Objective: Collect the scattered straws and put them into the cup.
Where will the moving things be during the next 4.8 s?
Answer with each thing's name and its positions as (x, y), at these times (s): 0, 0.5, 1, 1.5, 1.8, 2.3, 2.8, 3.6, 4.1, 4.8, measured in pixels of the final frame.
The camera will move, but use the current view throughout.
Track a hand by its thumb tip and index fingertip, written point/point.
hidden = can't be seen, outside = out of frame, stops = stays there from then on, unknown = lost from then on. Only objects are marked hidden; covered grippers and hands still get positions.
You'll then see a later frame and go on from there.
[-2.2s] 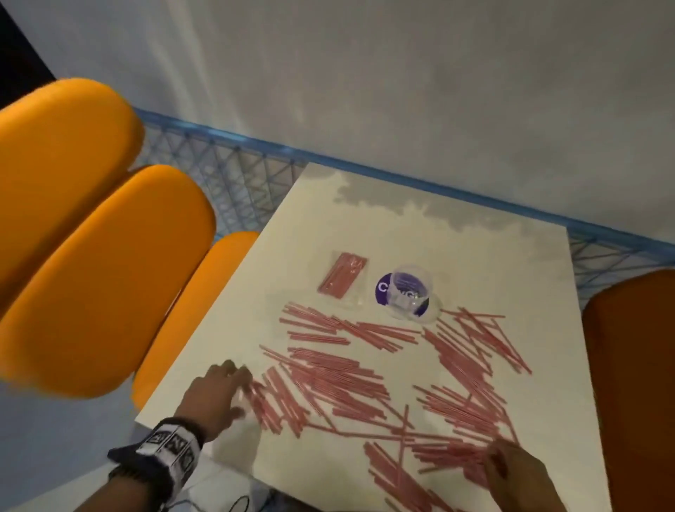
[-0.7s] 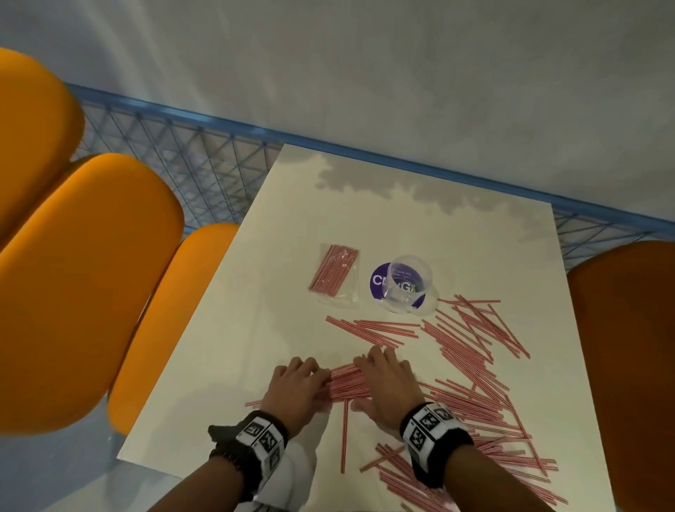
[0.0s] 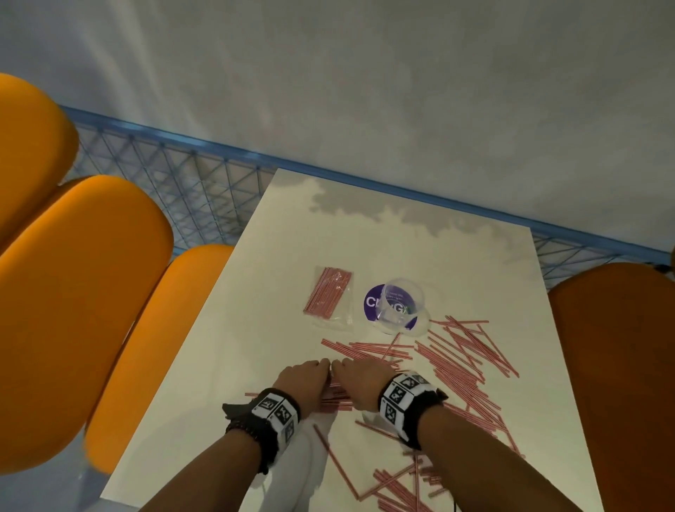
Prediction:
bunch of red straws: (333, 391) (368, 364) (377, 364) (397, 363) (406, 361) (422, 397) (431, 339) (408, 291) stops
bunch of red straws: hidden (339, 399) (339, 399) (339, 399) (339, 399) (339, 399) (339, 399) (339, 399) (354, 388) (364, 395)
left hand: (330, 388)/(325, 370) (328, 330)/(321, 337) (324, 314)/(357, 341) (344, 317)/(404, 337) (357, 315)/(419, 333) (430, 399)/(411, 410) (432, 369)/(413, 342) (396, 306)/(384, 280) (304, 428)/(308, 401) (330, 468)/(329, 451)
right hand: (355, 390)/(341, 366) (370, 372)/(375, 363) (338, 356)/(342, 365) (373, 316)/(387, 355) (389, 299)/(410, 348) (426, 334)/(417, 362) (446, 302)/(455, 327) (429, 328)/(430, 334) (400, 360)/(394, 358) (401, 431)/(405, 415)

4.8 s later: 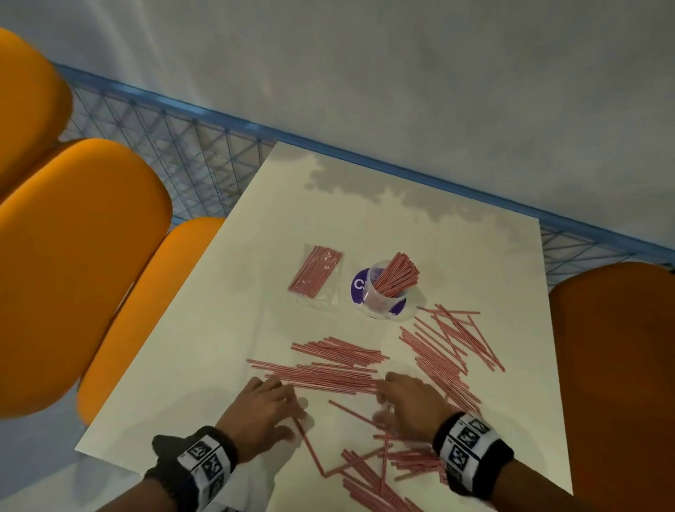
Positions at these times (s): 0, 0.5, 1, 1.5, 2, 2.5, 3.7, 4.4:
bunch of red straws: (325, 377) (337, 365) (321, 364) (330, 363) hidden hidden (660, 312) (573, 362)
left hand: (296, 444)/(298, 428) (317, 395)/(315, 394) (307, 390)/(262, 326) (328, 394)/(303, 336) (319, 369)/(323, 362) (319, 377)/(326, 362) (397, 350)/(374, 388) (394, 359)/(388, 387)
right hand: (372, 415)/(379, 400) (349, 360)/(357, 342) (339, 390)/(345, 353) (336, 382)/(338, 360) (349, 385)/(340, 370) (347, 375)/(343, 366) (483, 222)/(484, 272) (388, 297)/(396, 342)

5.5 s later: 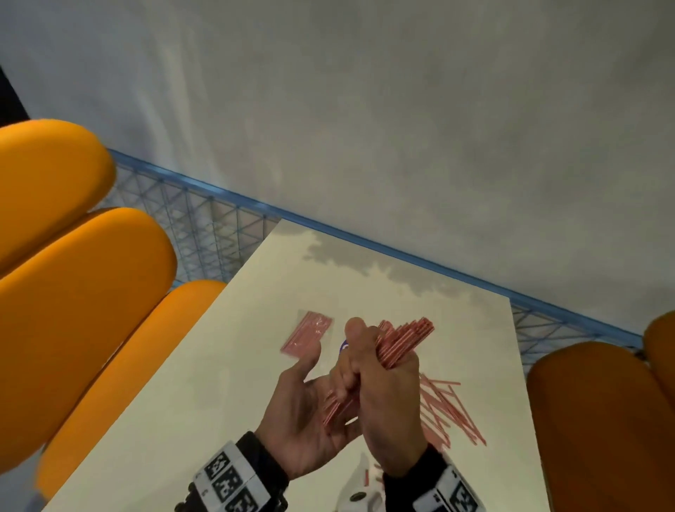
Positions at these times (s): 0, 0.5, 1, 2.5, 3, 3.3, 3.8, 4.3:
bunch of red straws: (378, 369) (371, 392) (379, 404) hidden hidden hidden hidden hidden
bunch of red straws: (427, 495) (427, 495) (427, 495) (427, 495) outside outside outside outside
left hand: (326, 342)/(376, 359) (382, 438)/(368, 439) (380, 411)/(365, 414) (322, 495)/(312, 490) outside outside/(370, 511) (382, 477)/(381, 481) outside/(374, 495)
right hand: (352, 321)/(356, 379) (371, 329)/(362, 382) (376, 351)/(377, 387) outside outside outside outside/(432, 510) outside/(410, 490)

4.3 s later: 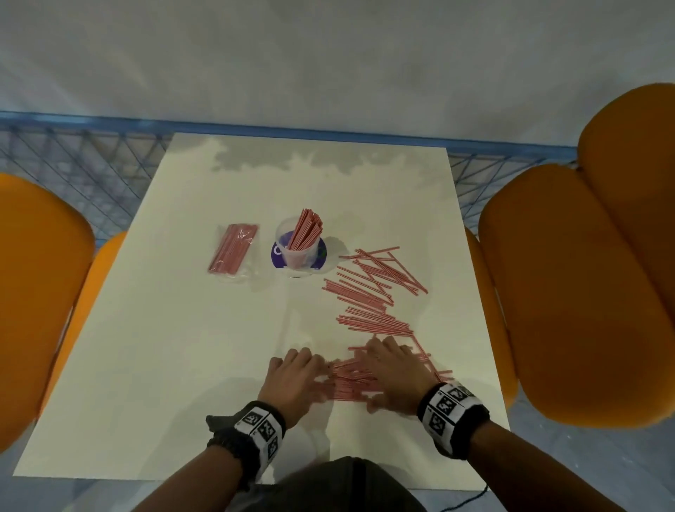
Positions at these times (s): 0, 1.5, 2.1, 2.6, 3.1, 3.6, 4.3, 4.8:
bunch of red straws: (349, 380) (341, 370) (336, 339) (343, 283) (366, 245) (361, 228) (291, 306) (299, 315)
left hand: (326, 395)/(325, 365) (324, 366)/(330, 354) (314, 338)/(321, 330) (295, 294)/(305, 288) (313, 294)/(315, 287) (284, 277)/(328, 303) (271, 266)/(333, 284) (286, 273)/(334, 297)
right hand: (367, 406)/(357, 351) (367, 375)/(354, 355) (340, 344)/(347, 330) (323, 283)/(338, 303) (344, 223)/(351, 253) (333, 194)/(344, 240) (276, 223)/(301, 276) (304, 226)/(314, 277)

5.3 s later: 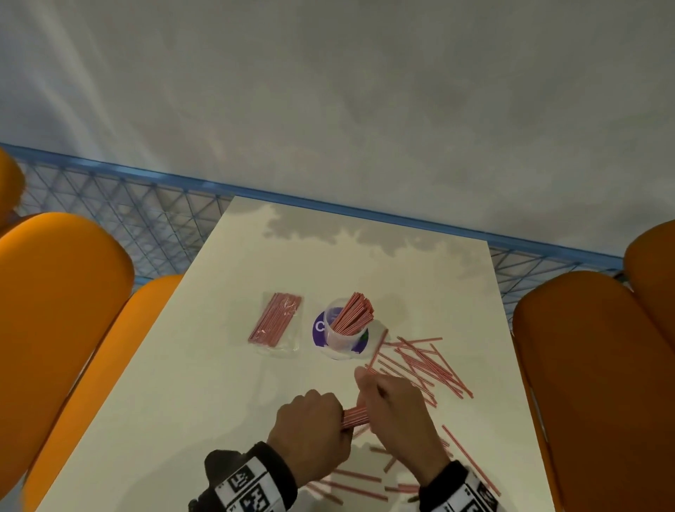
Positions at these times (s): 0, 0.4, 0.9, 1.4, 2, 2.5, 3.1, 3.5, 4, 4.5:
bunch of red straws: (356, 416) (352, 307) hidden hidden hidden hidden hidden hidden hidden hidden
bunch of red straws: (420, 369) (420, 369) (420, 369) (406, 365) (403, 369) (406, 381) (403, 407) (422, 427) (431, 422) (432, 437)
left hand: (352, 414)/(335, 423) (360, 344)/(334, 283) (357, 335)/(345, 308) (325, 392)/(320, 373) unknown
right hand: (356, 372)/(363, 413) (357, 277)/(369, 290) (354, 311)/(351, 307) (434, 346)/(447, 350) (375, 347)/(369, 340) (400, 358)/(395, 351) (388, 411)/(388, 377) (472, 489)/(484, 470) outside/(456, 509) (415, 481)/(429, 399)

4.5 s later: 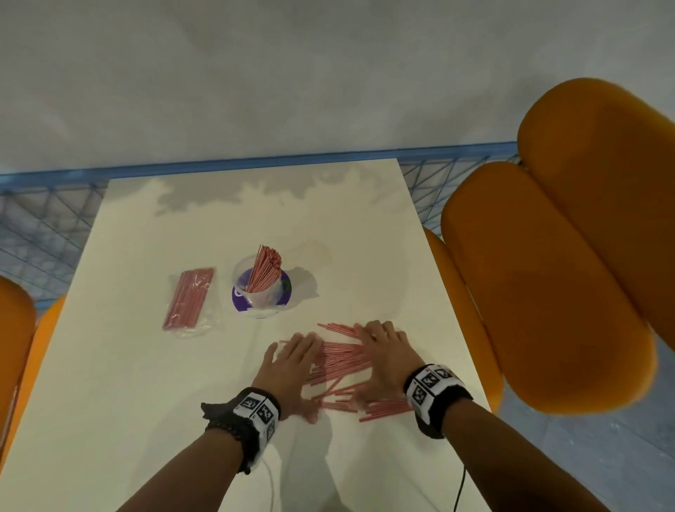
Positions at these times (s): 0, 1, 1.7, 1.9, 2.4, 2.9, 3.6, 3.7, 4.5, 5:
bunch of red straws: (341, 362) (320, 382) (311, 355) (305, 357) (296, 257) (204, 346) (239, 386) (268, 379) (238, 261) (248, 278)
left hand: (320, 416)/(317, 336) (291, 416)/(305, 389) (311, 369)/(304, 348) (309, 364)/(296, 353) (250, 311)/(260, 326) (209, 303)/(271, 302) (272, 379)/(258, 396) (272, 385)/(259, 400) (259, 298)/(228, 258) (271, 294)/(249, 265)
right hand: (353, 402)/(357, 326) (342, 398)/(328, 379) (327, 356)/(315, 341) (307, 361)/(315, 346) (265, 257)/(303, 287) (166, 304)/(224, 345) (210, 344)/(230, 359) (222, 333)/(236, 341) (246, 217)/(261, 228) (250, 254)/(255, 257)

